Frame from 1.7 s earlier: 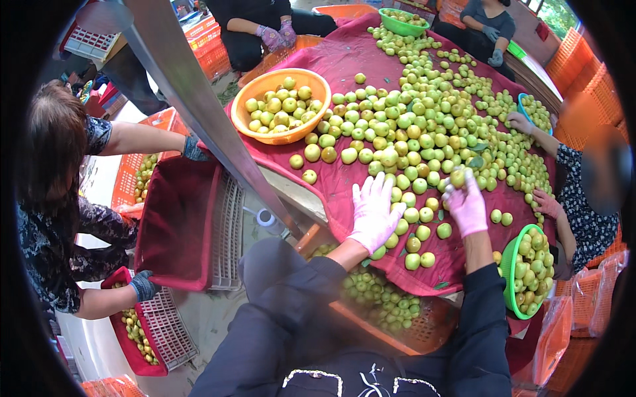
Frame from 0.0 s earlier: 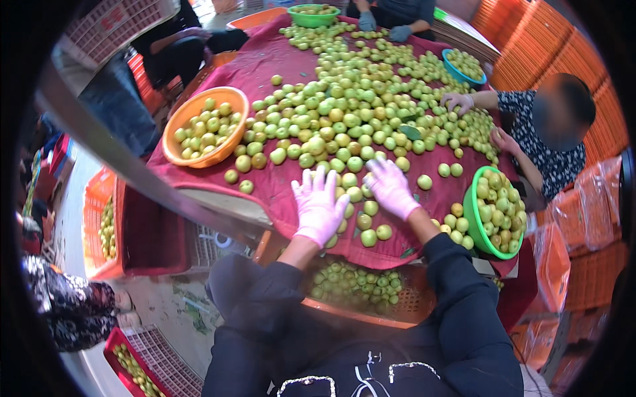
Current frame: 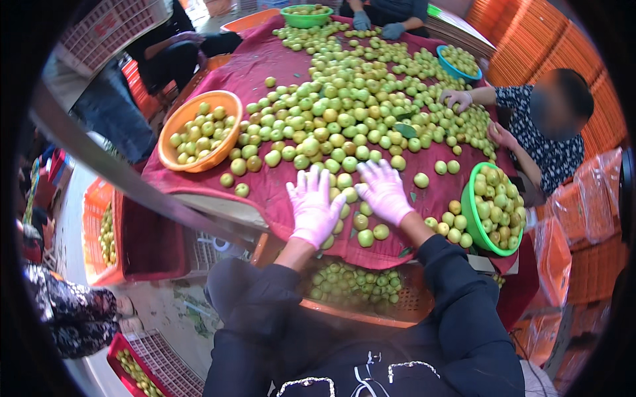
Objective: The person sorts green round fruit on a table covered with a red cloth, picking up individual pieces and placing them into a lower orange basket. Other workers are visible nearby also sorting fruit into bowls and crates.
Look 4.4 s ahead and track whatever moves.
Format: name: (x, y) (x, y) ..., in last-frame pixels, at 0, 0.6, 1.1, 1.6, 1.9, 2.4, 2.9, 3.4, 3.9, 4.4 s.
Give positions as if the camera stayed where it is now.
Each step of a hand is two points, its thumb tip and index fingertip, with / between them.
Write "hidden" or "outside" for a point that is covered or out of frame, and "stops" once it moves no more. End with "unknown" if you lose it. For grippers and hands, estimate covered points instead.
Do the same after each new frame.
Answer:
small green round fruit: hidden (340, 122) (289, 265) (170, 262) stops
left hand: (340, 196)/(322, 170) (338, 193)/(319, 170) (342, 195)/(323, 171) (343, 197)/(326, 173) (341, 195)/(316, 168) (337, 194)/(307, 166) (337, 193)/(305, 165) (351, 205)/(321, 165) stops
right hand: (359, 186)/(358, 167) (341, 126)/(340, 114) (271, 262)/(269, 261) (279, 231)/(265, 225) (396, 173)/(414, 157) (410, 169)/(433, 160) (402, 168)/(417, 153) (397, 172)/(419, 161) (395, 173)/(418, 160) (351, 186)/(357, 160)

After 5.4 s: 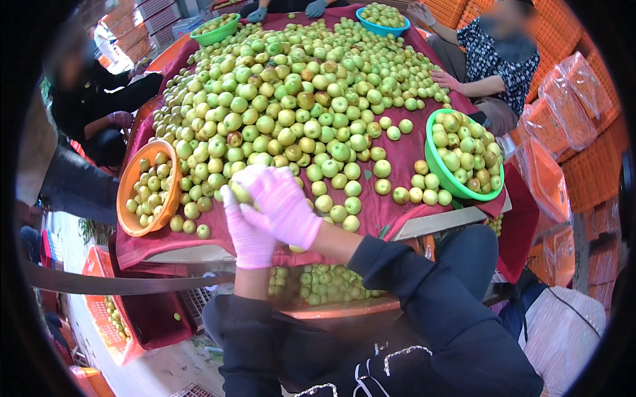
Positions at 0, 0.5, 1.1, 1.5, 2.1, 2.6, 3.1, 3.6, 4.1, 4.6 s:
handful of green fruit: (241, 193) (286, 215) (274, 230) (155, 336) hidden hidden hidden hidden hidden hidden
left hand: (226, 191)/(252, 170) (275, 192)/(281, 178) (240, 209)/(273, 198) (128, 338)/(131, 323) (297, 266)/(282, 242) (312, 217)/(294, 191) (279, 201)/(260, 186) (280, 189)/(260, 191) (312, 230)/(290, 211) (213, 305)/(203, 302)
right hand: (244, 204)/(243, 173) (332, 155)/(338, 137) (303, 192)/(296, 174) (350, 186)/(345, 176) (364, 211)/(362, 193) (347, 221)/(341, 200) (347, 225)/(341, 211) (335, 224)/(325, 206) (348, 210)/(339, 197) (353, 202)/(343, 190)

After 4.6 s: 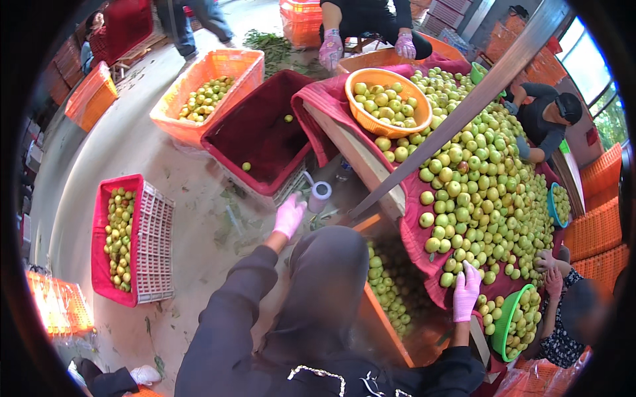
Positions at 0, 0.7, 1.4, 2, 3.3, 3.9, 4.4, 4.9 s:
white bottle with strap: (319, 197) (327, 200) (299, 106) (297, 42) (469, 53) stops
yellowish round fruit: hidden hidden hidden hidden (442, 171) (482, 269) (484, 288) hidden
left hand: (298, 202)/(292, 191) (325, 186)/(318, 194) (306, 50)/(301, 63) (282, 20)/(287, 23) (443, 179)/(448, 161) (484, 275)/(485, 267) (488, 293)/(491, 283) (443, 216)/(444, 199)
right hand: (460, 273)/(464, 262) (460, 275)/(465, 265) (455, 273)/(462, 262) (453, 273)/(462, 263) (450, 266)/(459, 258) (443, 260)/(452, 253) (441, 259)/(449, 249) (469, 278)/(482, 272)

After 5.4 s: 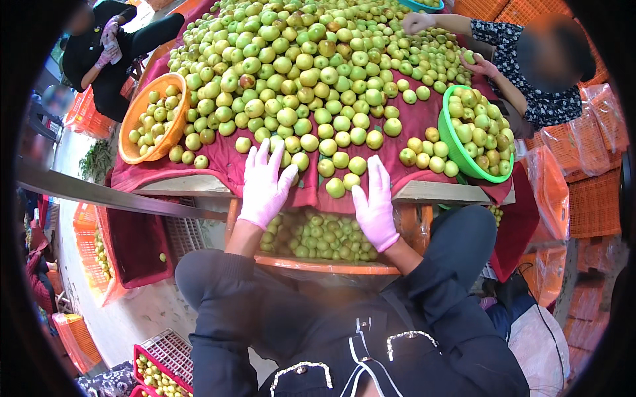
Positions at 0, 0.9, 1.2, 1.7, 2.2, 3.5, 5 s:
yellowish round fruit: (351, 182) (367, 167) (391, 153) hidden hidden hidden hidden
left hand: (292, 169)/(277, 143) (302, 169)/(286, 142) (303, 161)/(285, 136) (303, 162)/(286, 137) (314, 194)/(308, 161) (301, 159)/(312, 173) (306, 154)/(312, 165)
right hand: (355, 188)/(370, 159) (374, 171)/(366, 163) (404, 154)/(388, 152) (419, 157)/(414, 137) (320, 188)/(324, 160) (325, 154)/(320, 143) (415, 134)/(404, 123)

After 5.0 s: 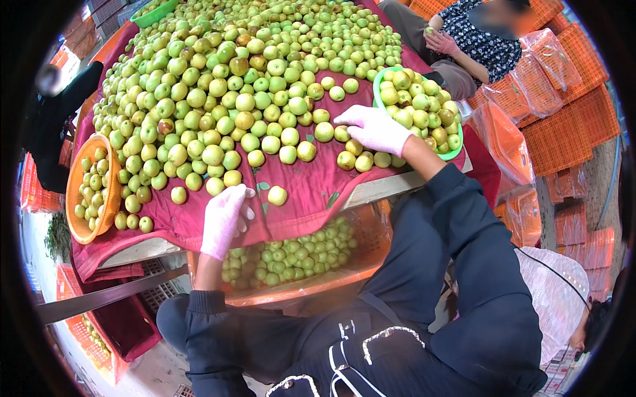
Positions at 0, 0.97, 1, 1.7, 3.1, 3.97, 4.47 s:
left hand: (242, 187)/(252, 195) (237, 182)/(245, 187) (234, 180)/(242, 182) (232, 183)/(206, 159) (205, 184)/(187, 176) (188, 177)/(175, 171) unknown
right hand: (351, 132)/(337, 123) (337, 110)/(321, 108) (333, 107)/(318, 103) (267, 204)/(262, 165) (290, 127)/(279, 113) (275, 140)/(279, 123) (225, 152)/(229, 133)

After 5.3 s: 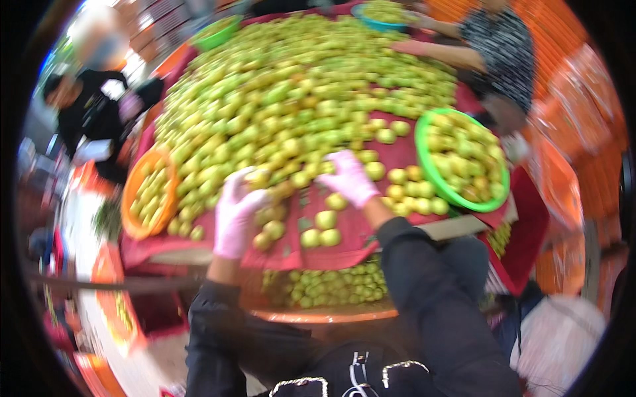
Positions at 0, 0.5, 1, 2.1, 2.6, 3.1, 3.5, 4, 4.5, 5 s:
red-blotched round fruit: (257, 179) (250, 217) (248, 210) (412, 185) (407, 193) (407, 193) (407, 193) (407, 193) (407, 193) hidden
pale green round fruit: hidden hidden hidden hidden hidden hidden hidden (282, 148) (307, 142) (347, 185)
left hand: (260, 194)/(253, 173) (266, 224)/(244, 204) (262, 220)/(246, 196) (411, 198)/(410, 173) (316, 171)/(316, 155) (291, 230)/(266, 206) (304, 231)/(276, 206) (306, 230)/(283, 202) (303, 231)/(281, 203) (299, 231)/(279, 204)
right hand: (317, 181)/(325, 161) (322, 180)/(329, 159) (322, 180)/(329, 159) (305, 180)/(311, 164) (304, 179)/(310, 163) (316, 180)/(324, 161) (287, 167)/(287, 153) (278, 160)/(281, 138) (321, 131)/(294, 143) (353, 188)/(341, 179)

